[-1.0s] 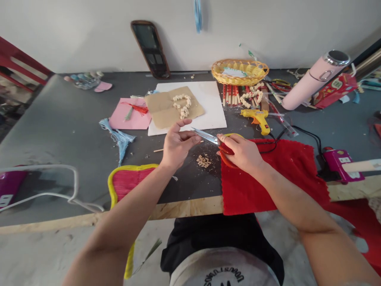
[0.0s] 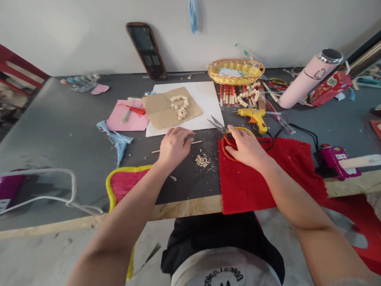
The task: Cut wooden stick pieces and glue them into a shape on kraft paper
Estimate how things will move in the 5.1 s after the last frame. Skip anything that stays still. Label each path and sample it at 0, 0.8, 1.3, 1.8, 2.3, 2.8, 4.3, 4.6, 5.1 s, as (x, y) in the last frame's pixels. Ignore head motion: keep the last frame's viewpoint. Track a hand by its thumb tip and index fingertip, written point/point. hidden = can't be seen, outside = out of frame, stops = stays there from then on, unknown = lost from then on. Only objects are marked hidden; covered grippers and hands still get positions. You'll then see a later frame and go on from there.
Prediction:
long thin wooden stick: (177, 147) (173, 144) (183, 148) (192, 154) (190, 155) (190, 157) (189, 159) (186, 152) (179, 145)
left hand: (191, 139)/(194, 137) (190, 138)/(195, 137) (201, 141)/(205, 141) (212, 150)/(214, 151) (212, 148)/(211, 150) (213, 151)/(212, 156) (211, 151)/(208, 156) (207, 144)/(205, 147) (195, 135)/(195, 135)
right hand: (227, 145)/(227, 127) (209, 161)/(209, 161) (216, 146)/(215, 148) (216, 147)/(215, 149) (218, 148)/(216, 147) (216, 151)/(215, 151) (218, 149)/(215, 147) (222, 143)/(223, 143) (230, 144)/(233, 132)

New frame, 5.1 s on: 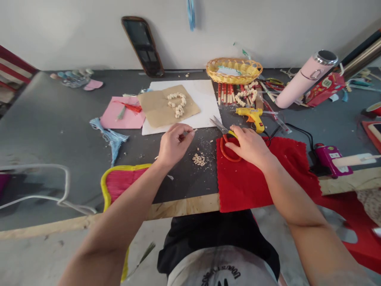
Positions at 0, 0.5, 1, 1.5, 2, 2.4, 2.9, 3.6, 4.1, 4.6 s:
scissors with red and yellow handles: (226, 132) (228, 119) (207, 137) (207, 140) (208, 140) (208, 142) (207, 141) (216, 130) stops
long thin wooden stick: (176, 144) (174, 142) (173, 143) (176, 145) (176, 145) (174, 145) (175, 145) (189, 140) (188, 141) (188, 143)
left hand: (193, 133)/(193, 134) (191, 133)/(193, 133) (190, 130)/(191, 131) (194, 135)/(195, 134) (195, 135)/(195, 136) (195, 136)/(195, 137) (197, 136)/(195, 138) (194, 136)/(197, 141) (199, 138)/(197, 142) (198, 139)/(194, 145)
right hand: (228, 143)/(231, 131) (231, 133)/(234, 119) (208, 165)/(209, 130) (207, 167)/(208, 132) (208, 159)/(206, 134) (207, 161)/(206, 135) (207, 160)/(206, 136) (212, 153)/(216, 125) (212, 153)/(215, 127) (212, 154)/(213, 129)

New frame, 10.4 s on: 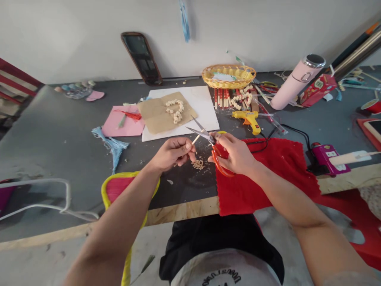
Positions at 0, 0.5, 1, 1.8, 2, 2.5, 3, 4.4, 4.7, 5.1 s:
scissors with red and yellow handles: (210, 138) (212, 138) (210, 138) (210, 139) (212, 138) (211, 139) (212, 139) (217, 130) (224, 127) (225, 133)
long thin wooden stick: (186, 151) (186, 149) (187, 149) (186, 151) (186, 148) (186, 150) (187, 150) (184, 144) (181, 140) (172, 149)
left hand: (196, 145)/(193, 151) (197, 146)/(192, 148) (196, 147)/(192, 149) (196, 147)/(193, 151) (198, 146)/(193, 146) (197, 147)/(193, 150) (196, 146)/(194, 150) (193, 139)/(189, 142) (192, 136)/(189, 139) (181, 151)/(182, 152)
right hand: (208, 159)/(209, 137) (208, 161)/(210, 134) (207, 160)/(209, 136) (208, 160)/(209, 136) (208, 158)/(210, 136) (208, 162)/(209, 135) (208, 162)/(210, 132) (214, 148)/(218, 125) (226, 138)/(228, 121) (228, 140)/(228, 126)

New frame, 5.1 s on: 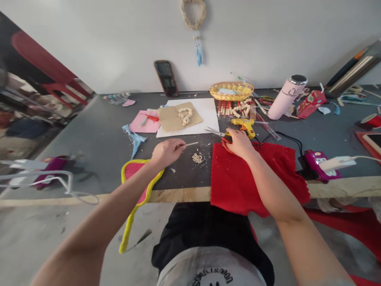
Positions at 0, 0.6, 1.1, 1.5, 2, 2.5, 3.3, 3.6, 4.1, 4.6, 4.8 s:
scissors with red and yellow handles: (222, 135) (223, 135) (223, 135) (222, 135) (222, 136) (241, 91) (257, 105) stops
long thin wooden stick: (179, 147) (175, 156) (180, 160) (180, 160) (180, 160) (180, 160) (180, 160) (180, 158) (152, 150) stops
yellow hot glue gun: (245, 124) (245, 124) (245, 124) (245, 124) (245, 124) (245, 124) (244, 125) (241, 125) (231, 121) (227, 130) (228, 130)
left hand: (184, 146)/(185, 148) (170, 170)/(173, 164) (182, 153)/(181, 138) (185, 149)/(187, 134) (181, 158)/(184, 149) (160, 181)/(163, 165) (163, 178)/(167, 168) (173, 156)/(175, 158) (166, 152)/(168, 147) (197, 155)/(200, 158) (191, 146)/(197, 148)
right hand: (225, 141)/(226, 130) (225, 142)/(226, 131) (226, 137)/(226, 131) (239, 124)/(238, 123) (226, 146)/(226, 137) (244, 104)/(247, 93) (243, 128)/(250, 125) (244, 132)/(249, 126) (231, 134)/(231, 128) (226, 140)/(226, 136) (226, 138)/(226, 137)

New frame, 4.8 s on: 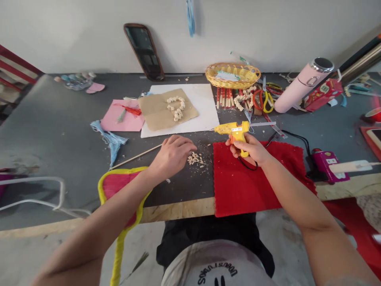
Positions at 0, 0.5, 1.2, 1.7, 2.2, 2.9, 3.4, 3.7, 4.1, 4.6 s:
yellow hot glue gun: (235, 131) (235, 133) (238, 134) (230, 141) (225, 143) stops
left hand: (189, 151)/(196, 151) (171, 132)/(175, 130) (196, 152)/(196, 155) (190, 137)/(190, 138) (194, 143)/(193, 140) stops
right hand: (234, 142)/(232, 139) (234, 140)/(232, 140) (236, 142)/(232, 144) (231, 149)/(223, 149) (228, 152)/(220, 155) (224, 154)/(223, 163) stops

